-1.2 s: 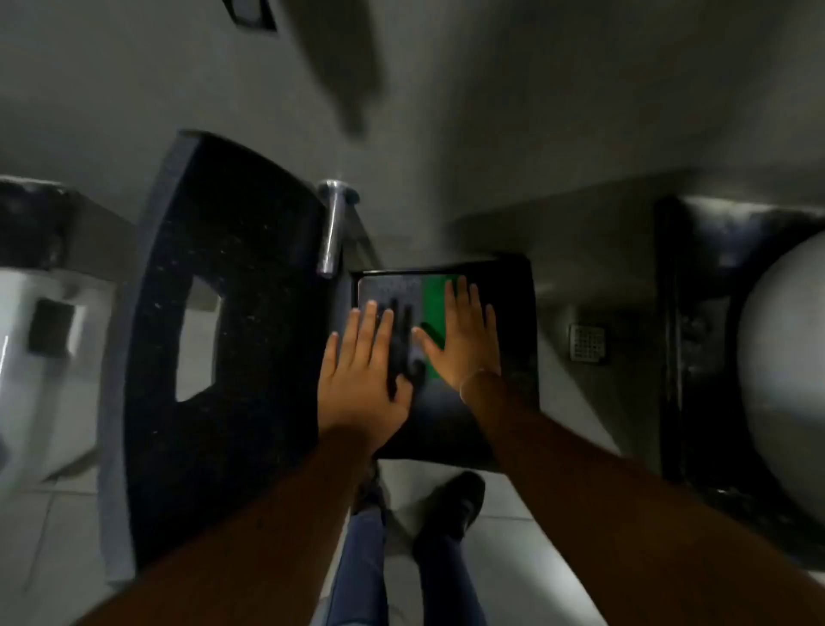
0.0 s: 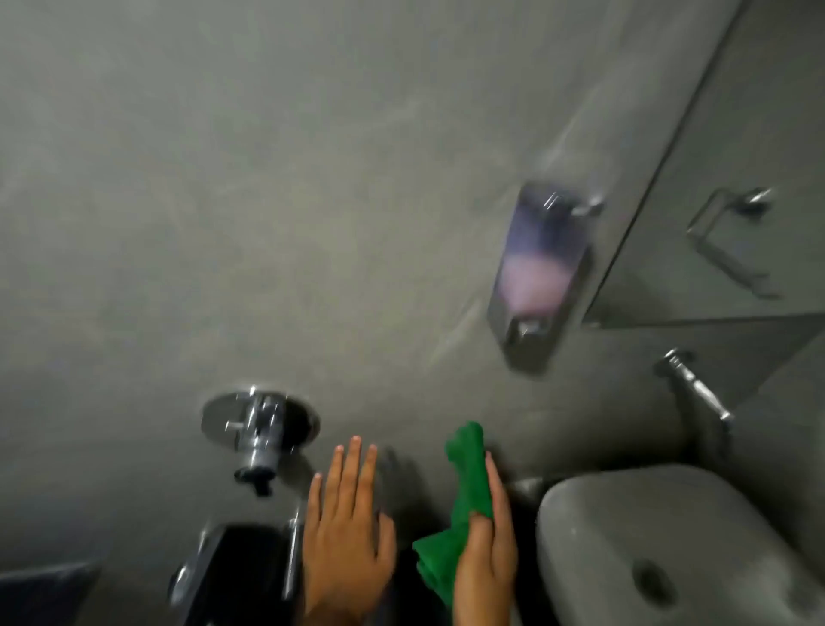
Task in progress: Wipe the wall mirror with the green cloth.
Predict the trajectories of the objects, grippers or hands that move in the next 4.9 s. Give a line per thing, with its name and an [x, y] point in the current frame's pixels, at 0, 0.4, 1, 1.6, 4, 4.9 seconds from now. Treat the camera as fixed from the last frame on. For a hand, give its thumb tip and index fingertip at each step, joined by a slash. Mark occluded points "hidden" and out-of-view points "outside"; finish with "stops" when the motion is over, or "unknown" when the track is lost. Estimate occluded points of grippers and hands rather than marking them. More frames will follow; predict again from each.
green cloth: hidden outside outside outside [823, 303] outside
left hand: [383, 521]/[367, 456] [597, 131]/outside outside outside outside outside

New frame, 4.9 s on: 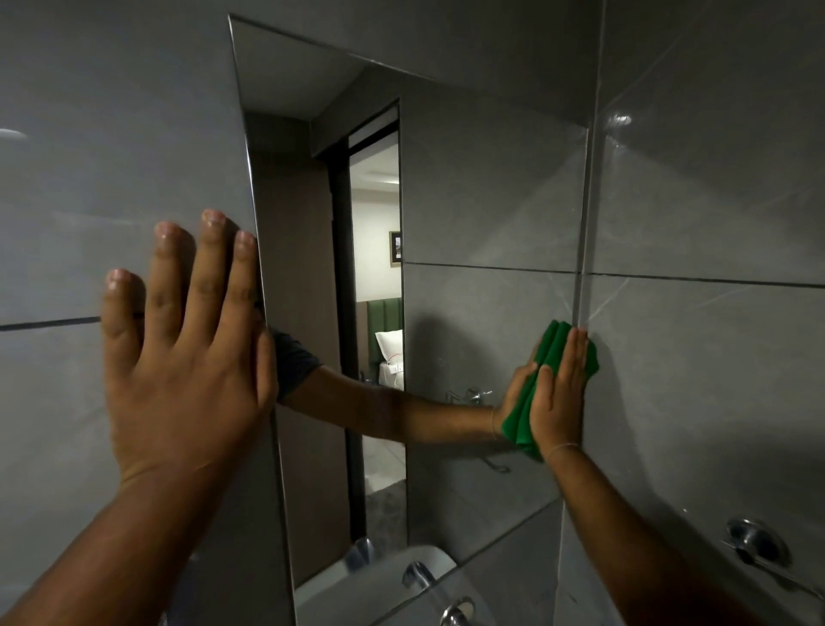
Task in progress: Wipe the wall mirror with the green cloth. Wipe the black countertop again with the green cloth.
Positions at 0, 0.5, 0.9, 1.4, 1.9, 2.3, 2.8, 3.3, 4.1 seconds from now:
green cloth: [557, 385] [573, 170] [530, 162] [270, 114] [330, 522] [321, 546] [162, 438] outside outside
left hand: [260, 329]/[224, 240] [258, 332]/[231, 238] [254, 329]/[227, 237] [242, 329]/[193, 236] [220, 358]/[177, 247] [246, 361]/[209, 250] outside unknown
right hand: [549, 358]/[577, 326] [564, 143]/[583, 102] [518, 131]/[540, 86] [212, 103]/outside [269, 510]/[262, 457] [276, 553]/[274, 487] [197, 405]/[212, 280] outside outside

